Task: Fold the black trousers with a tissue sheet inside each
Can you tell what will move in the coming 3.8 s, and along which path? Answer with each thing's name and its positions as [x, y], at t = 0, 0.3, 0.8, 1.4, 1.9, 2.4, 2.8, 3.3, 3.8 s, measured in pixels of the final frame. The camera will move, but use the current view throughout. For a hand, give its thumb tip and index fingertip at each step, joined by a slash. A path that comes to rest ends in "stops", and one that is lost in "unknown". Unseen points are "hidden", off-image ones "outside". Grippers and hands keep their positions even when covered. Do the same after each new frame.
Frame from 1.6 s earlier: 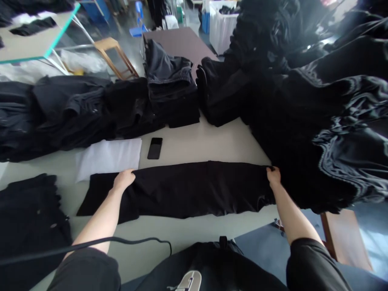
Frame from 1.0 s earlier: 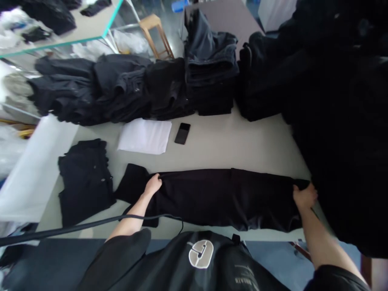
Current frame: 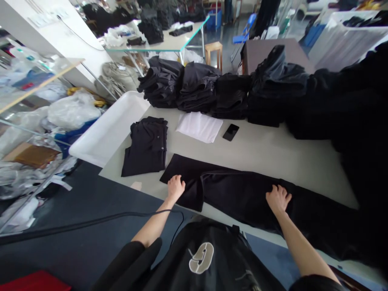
left hand: [185, 183]/[184, 177] [205, 202]/[206, 188] [168, 163]/[170, 162] [170, 166]/[170, 166] [168, 169]/[167, 167] [167, 167]/[166, 170] [168, 168]/[166, 169] [177, 128]/[174, 129] [174, 123]/[174, 123]
right hand: [270, 191]/[272, 183] [237, 176]/[235, 169] [236, 172]/[235, 170] [232, 170]/[234, 168] [233, 172]/[234, 170] [223, 186]/[221, 177] [224, 190]/[223, 180] stops

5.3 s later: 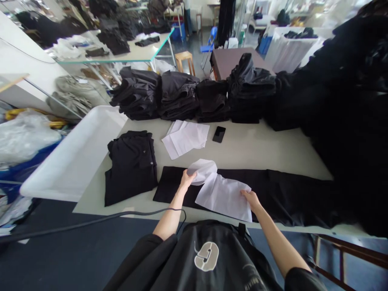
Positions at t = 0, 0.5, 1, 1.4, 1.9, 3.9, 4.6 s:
black trousers: [255, 194] [255, 194] [255, 194] [255, 194] [255, 194] [246, 192] [249, 193]
white tissue sheet: hidden [225, 198] [225, 200] [222, 195] [222, 189] stops
white tissue sheet: [202, 171] [187, 145] [183, 134] stops
left hand: [195, 173]/[189, 170] [174, 149]/[175, 149] [176, 137]/[177, 135] [194, 155]/[192, 149] [198, 182]/[197, 177] [166, 180]/[164, 181] [165, 182]/[164, 182]

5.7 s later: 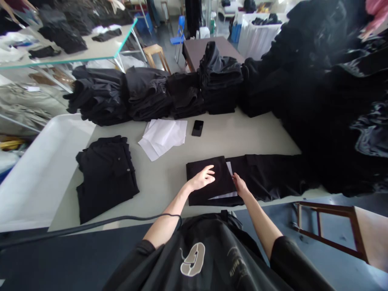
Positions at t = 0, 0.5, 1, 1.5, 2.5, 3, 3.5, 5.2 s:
black trousers: [249, 178] [251, 178] [252, 178] [250, 179] [248, 179] [248, 180] [246, 180] [222, 180]
left hand: [211, 178]/[212, 166] [199, 173]/[201, 167] [199, 169]/[203, 165] [197, 170]/[196, 170] [194, 168]/[192, 168] [198, 166]/[196, 166] [204, 166]/[205, 165] [198, 184]/[199, 185]
right hand: [233, 174]/[229, 178] [236, 185]/[235, 182] [238, 188]/[238, 183] [239, 188]/[238, 185] [240, 188]/[239, 185] [239, 189]/[238, 186] [241, 188]/[239, 186] [239, 188]/[231, 179]

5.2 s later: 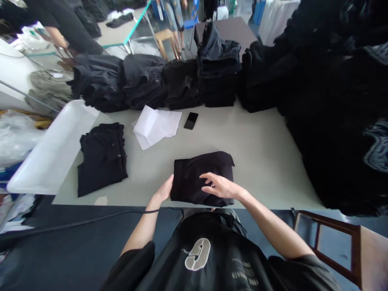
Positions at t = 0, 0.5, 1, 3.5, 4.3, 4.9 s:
black trousers: [202, 177] [198, 178] [202, 177] [208, 185] [208, 175] [208, 178]
left hand: [178, 177]/[181, 178] [175, 176]/[172, 174] [178, 177]/[173, 177] [237, 200]/[235, 197] [228, 178]/[229, 176] [238, 197]/[239, 185]
right hand: [204, 188]/[200, 177] [221, 202]/[222, 191] [238, 198]/[238, 195] [241, 197]/[237, 194] [243, 191]/[241, 186] [242, 200]/[241, 189]

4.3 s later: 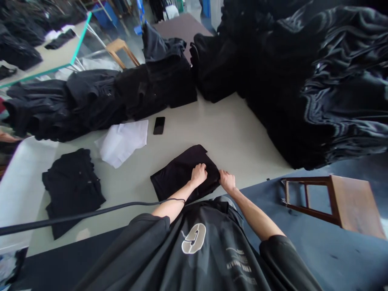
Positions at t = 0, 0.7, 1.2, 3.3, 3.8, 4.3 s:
black trousers: [185, 174] [185, 176] [185, 180] [244, 99] [384, 110] [351, 115]
left hand: [205, 170]/[206, 169] [218, 185]/[217, 174] [168, 190]/[159, 184] unknown
right hand: [222, 178]/[220, 174] [222, 187]/[219, 177] [220, 187]/[222, 191] [271, 151]/[264, 157] [344, 100]/[327, 106] unknown

